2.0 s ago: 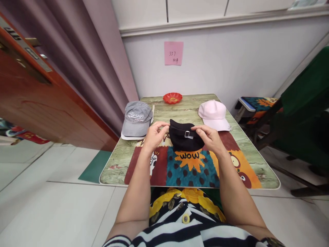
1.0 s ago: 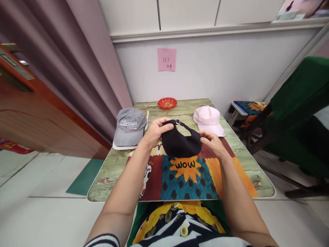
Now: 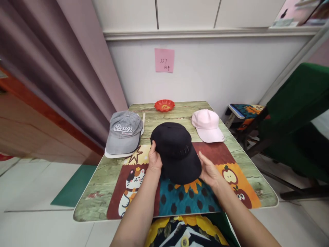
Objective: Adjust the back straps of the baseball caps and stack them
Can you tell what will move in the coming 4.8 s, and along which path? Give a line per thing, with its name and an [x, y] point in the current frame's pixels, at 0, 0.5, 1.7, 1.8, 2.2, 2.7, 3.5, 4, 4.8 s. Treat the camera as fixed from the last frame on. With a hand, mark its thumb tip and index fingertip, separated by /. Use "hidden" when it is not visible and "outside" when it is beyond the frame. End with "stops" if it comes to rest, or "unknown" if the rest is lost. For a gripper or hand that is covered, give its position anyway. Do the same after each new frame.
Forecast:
black baseball cap: [176, 151] [208, 101] hidden hidden [204, 122] [204, 122] [207, 124] stops
grey "Always" baseball cap: [124, 132] [124, 132] [124, 132] [124, 132] [124, 132] [124, 132] [124, 132] [127, 133] [170, 135]
left hand: [155, 140]/[162, 134] [158, 141]/[168, 140] [161, 141]/[168, 141] [161, 141]/[169, 141] [161, 142]/[169, 142] [162, 142]/[169, 142] [122, 128]/[121, 127] [118, 123]/[119, 122] [158, 119]/[157, 118]
right hand: [196, 152]/[191, 153] [224, 115]/[221, 113] unknown

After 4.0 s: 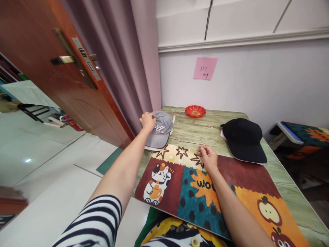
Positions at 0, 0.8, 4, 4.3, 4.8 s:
grey "Always" baseball cap: [160, 129] [201, 140] [201, 148] [205, 147] [201, 144]
left hand: [155, 119]/[156, 118] [195, 122]/[193, 121] [182, 136]/[185, 136] [183, 132]/[188, 133] [186, 135]/[186, 130]
right hand: [201, 147]/[199, 147] [210, 146]/[205, 141] [217, 147]/[218, 144] [217, 145]/[219, 143] [218, 147]/[220, 141]

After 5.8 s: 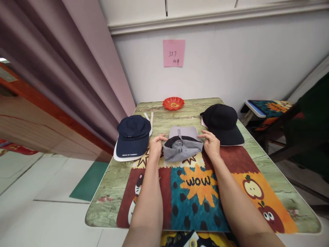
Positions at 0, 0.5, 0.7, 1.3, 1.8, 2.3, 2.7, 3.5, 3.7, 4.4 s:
left hand: [166, 138]/[165, 137] [184, 157]/[181, 152] [178, 157]/[180, 153] [177, 139]/[176, 137] [178, 139]/[179, 135] [184, 141]/[184, 139] [186, 143]/[188, 140] [182, 138]/[181, 134] stops
right hand: [204, 138]/[200, 135] [185, 142]/[180, 137] [182, 145]/[182, 138] [185, 145]/[185, 143] [192, 138]/[191, 135] [186, 140]/[187, 141] [189, 138]/[190, 142] [190, 138]/[189, 141] [186, 143]/[189, 146] [200, 136]/[199, 134]

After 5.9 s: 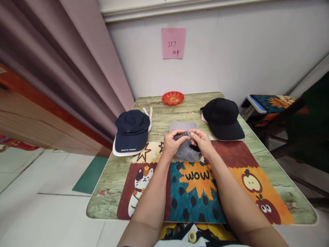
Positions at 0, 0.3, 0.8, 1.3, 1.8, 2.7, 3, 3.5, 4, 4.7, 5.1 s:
left hand: [188, 137]/[186, 134] [187, 137]/[186, 133] [187, 138]/[187, 134] [186, 137]/[183, 137] [180, 134]/[180, 138] [184, 136]/[184, 140] [187, 144]/[187, 136] [186, 139]/[183, 137] [187, 140]/[184, 136] [190, 140]/[189, 135] [188, 140]/[187, 137]
right hand: [190, 133]/[189, 133] [189, 134]/[188, 135] [189, 135]/[188, 135] [189, 135]/[186, 134] [184, 141]/[185, 137] [185, 138]/[184, 137] [188, 136]/[185, 134] [189, 135]/[189, 138] [192, 133]/[191, 136] [194, 132]/[194, 135] [191, 134]/[193, 138]

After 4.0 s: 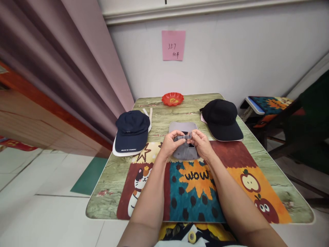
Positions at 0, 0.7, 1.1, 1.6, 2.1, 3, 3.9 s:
left hand: [187, 140]/[184, 136] [189, 140]/[188, 135] [188, 140]/[187, 137] [188, 142]/[188, 138] [189, 142]/[190, 139] [187, 140]/[182, 136] [183, 138]/[181, 140]
right hand: [191, 133]/[191, 136] [194, 132]/[193, 135] [190, 134]/[192, 138] [189, 137]/[192, 141] [189, 140]/[191, 140] [185, 141]/[184, 135] [185, 140]/[183, 136]

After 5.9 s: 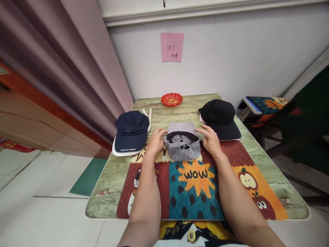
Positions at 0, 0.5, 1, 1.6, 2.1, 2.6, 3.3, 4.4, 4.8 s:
grey "Always" baseball cap: [182, 143] [178, 135] [182, 140] [179, 142] [166, 141] [182, 131] [219, 114] [217, 116] [217, 116]
left hand: [161, 141]/[168, 132] [169, 134]/[168, 131] [168, 129]/[167, 130] [166, 130]/[172, 129] unknown
right hand: [205, 138]/[196, 130] [198, 132]/[196, 133] [195, 131]/[193, 131] [191, 134]/[192, 125] [188, 135]/[184, 137] [194, 134]/[193, 129] [230, 122]/[232, 120] [227, 132]/[229, 134] [229, 135]/[229, 140]

